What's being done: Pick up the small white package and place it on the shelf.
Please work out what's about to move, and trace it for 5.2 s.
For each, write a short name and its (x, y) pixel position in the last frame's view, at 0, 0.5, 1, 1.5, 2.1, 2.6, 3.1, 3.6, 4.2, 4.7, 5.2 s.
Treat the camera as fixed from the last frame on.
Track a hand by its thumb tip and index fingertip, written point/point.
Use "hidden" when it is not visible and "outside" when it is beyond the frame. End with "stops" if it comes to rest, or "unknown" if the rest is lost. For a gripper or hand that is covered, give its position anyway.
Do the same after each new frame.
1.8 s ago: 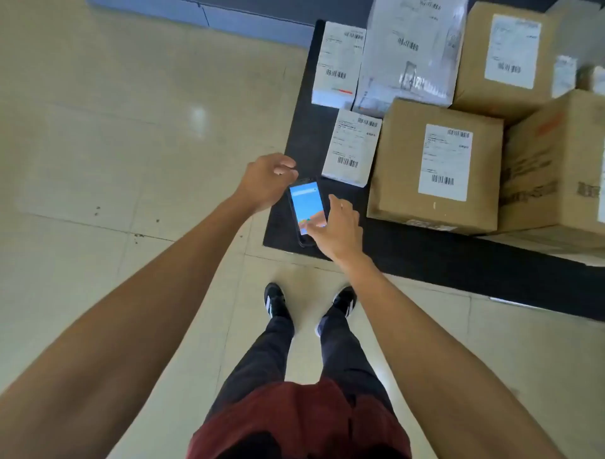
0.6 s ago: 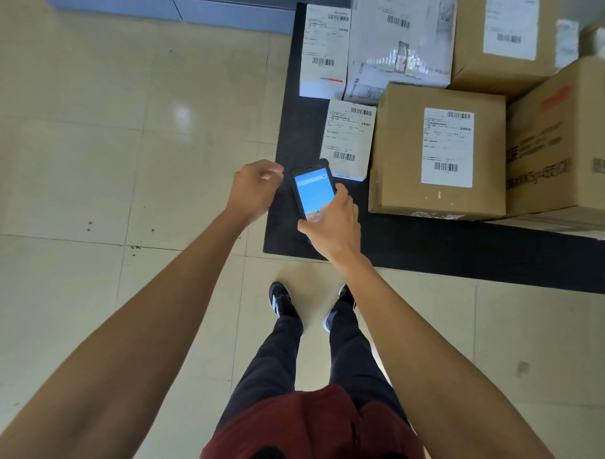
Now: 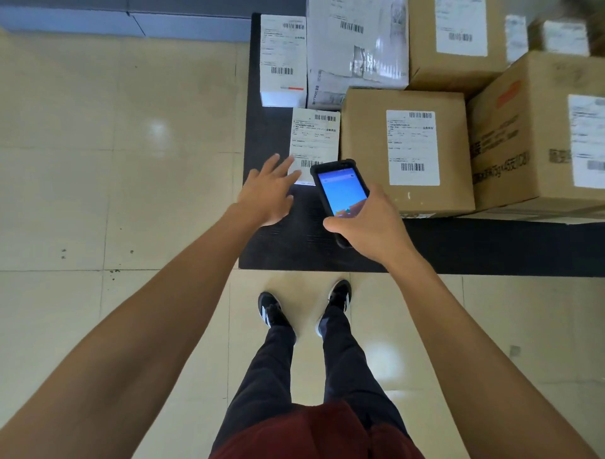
black handheld scanner with blue screen: (344, 197) (342, 215) (336, 231) (320, 234) (265, 230) (269, 227) (281, 228) stops
small white package: (315, 144) (304, 153) (305, 156) (305, 155) (305, 155) (305, 155) (305, 155) (301, 155) (324, 131) (566, 131) outside
left hand: (289, 196)/(295, 168) (284, 207)/(291, 181) (283, 210)/(290, 183) (275, 210)/(275, 179) (235, 210)/(229, 189) (250, 198)/(248, 181) (281, 180)/(279, 165) (284, 185)/(283, 173) (288, 177)/(292, 151) (483, 162)/(490, 130) outside
right hand: (331, 219)/(355, 202) (327, 236)/(353, 216) (323, 251)/(348, 231) (314, 263)/(340, 221) (264, 257)/(287, 211) (271, 247)/(289, 210) (306, 187)/(327, 160) (312, 188)/(321, 165) (338, 179)/(353, 150) (557, 204)/outside outside

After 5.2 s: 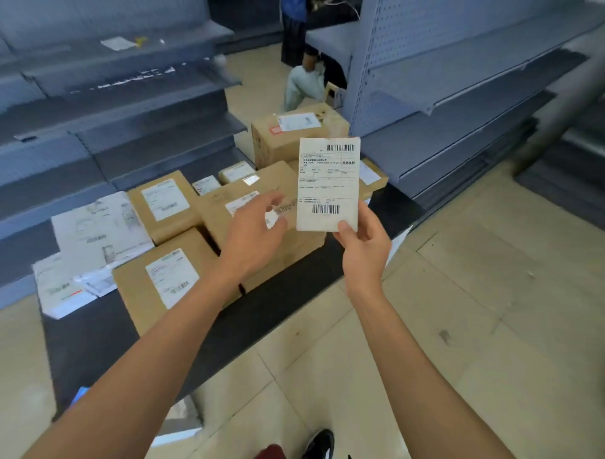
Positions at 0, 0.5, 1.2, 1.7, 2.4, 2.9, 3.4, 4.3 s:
small white package: (328, 185) (442, 155) (497, 102) (553, 95) (534, 68) (478, 49) (433, 48) (432, 50)
left hand: (284, 214)/(283, 191) (378, 177)/(379, 158) (435, 118)/(440, 106) (489, 106)/(493, 94) (494, 84)/(494, 74) (454, 65)/(451, 56) (424, 59)/(417, 52) (427, 63)/(417, 58)
right hand: (341, 224)/(357, 198) (446, 199)/(464, 176) (493, 139)/(515, 118) (543, 129)/(563, 114) (534, 97)/(545, 83) (481, 71)/(489, 53) (438, 65)/(436, 53) (430, 65)/(424, 63)

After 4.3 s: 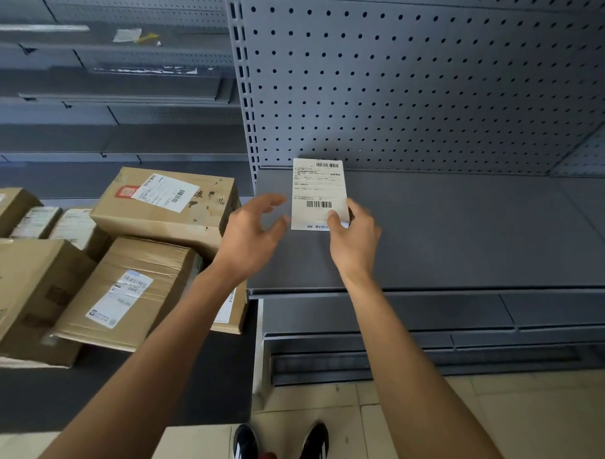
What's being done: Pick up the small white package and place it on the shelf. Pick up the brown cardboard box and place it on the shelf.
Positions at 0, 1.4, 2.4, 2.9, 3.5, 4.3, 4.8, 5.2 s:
small white package: (319, 194) (268, 219) hidden hidden hidden hidden hidden hidden
left hand: (285, 215)/(284, 196) (2, 332)/outside outside outside outside outside outside outside
right hand: (333, 213)/(332, 203) (89, 293)/(87, 267) outside outside outside outside outside outside

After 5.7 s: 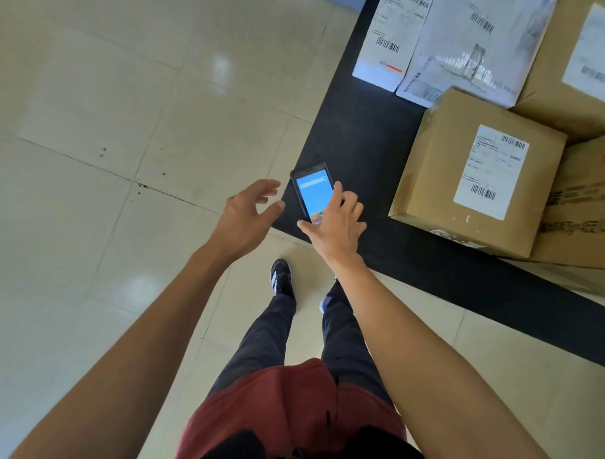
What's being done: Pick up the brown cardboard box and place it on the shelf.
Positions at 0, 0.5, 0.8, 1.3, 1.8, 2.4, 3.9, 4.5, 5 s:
black handheld scanner with blue screen: (317, 197) (320, 189) (378, 178) (493, 219) (509, 248) (493, 275) (357, 194) (345, 201) (344, 212)
left hand: (279, 201)/(277, 186) (274, 202)/(273, 187) (322, 201)/(326, 188) (416, 198)/(429, 186) (424, 209)/(431, 195) (422, 210)/(429, 197) (324, 173)/(329, 158) (308, 176)/(314, 163) (363, 186)/(370, 166)
right hand: (299, 222)/(339, 187) (305, 216)/(342, 181) (350, 202)/(404, 173) (459, 239)/(523, 224) (480, 263)/(535, 254) (469, 288)/(514, 280) (333, 212)/(382, 191) (327, 220)/(366, 200) (398, 212)/(406, 196)

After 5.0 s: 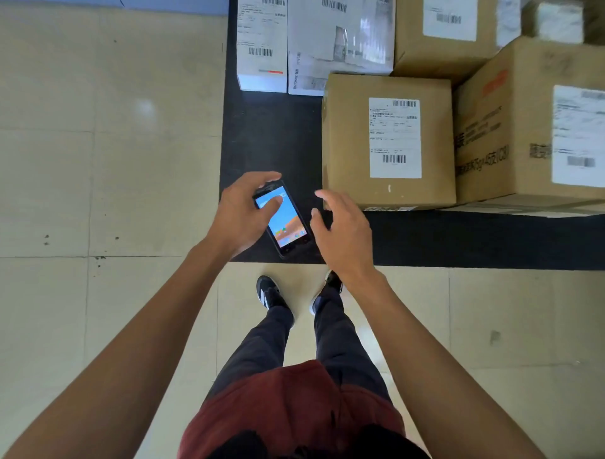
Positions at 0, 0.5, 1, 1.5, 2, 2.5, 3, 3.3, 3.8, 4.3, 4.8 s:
square brown cardboard box with white label: (389, 141) (389, 141) (387, 142) (391, 146) (465, 105) outside outside outside outside outside outside
left hand: (277, 197)/(277, 176) (351, 204)/(346, 159) (353, 210)/(352, 162) (343, 218)/(343, 161) (365, 213)/(380, 124) outside outside outside outside outside outside
right hand: (317, 209)/(320, 191) (406, 204)/(421, 168) (405, 211)/(418, 170) (400, 227)/(426, 186) (451, 236)/(518, 190) outside outside outside outside outside outside

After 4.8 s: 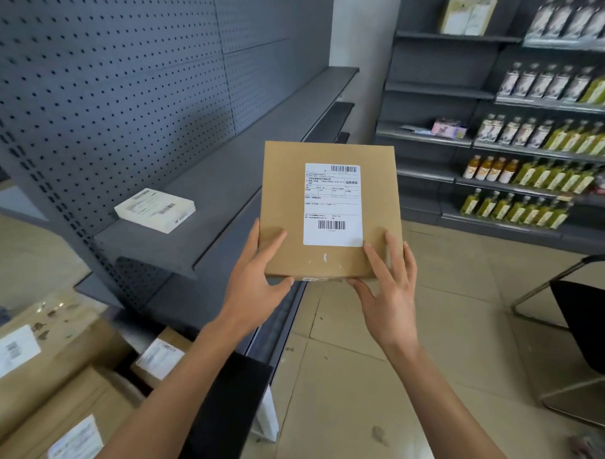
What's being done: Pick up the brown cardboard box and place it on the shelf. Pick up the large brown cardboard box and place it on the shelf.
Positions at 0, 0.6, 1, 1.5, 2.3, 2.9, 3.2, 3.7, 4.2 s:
square brown cardboard box with white label: (330, 209) (332, 154) (333, 131) (322, 112) (245, 125) (237, 132) (238, 132) (240, 132) (248, 131)
left hand: (290, 280)/(283, 230) (308, 206)/(300, 170) (312, 177)/(305, 147) (314, 153)/(304, 126) (254, 156)/(235, 139) (248, 164)/(224, 153) (248, 164)/(224, 151) (248, 163)/(223, 152) (251, 166)/(226, 158)
right hand: (353, 281)/(367, 245) (353, 206)/(360, 179) (351, 178)/(357, 153) (342, 152)/(343, 130) (271, 148)/(262, 131) (260, 152)/(248, 140) (260, 153)/(248, 141) (260, 151)/(248, 139) (257, 155)/(242, 145)

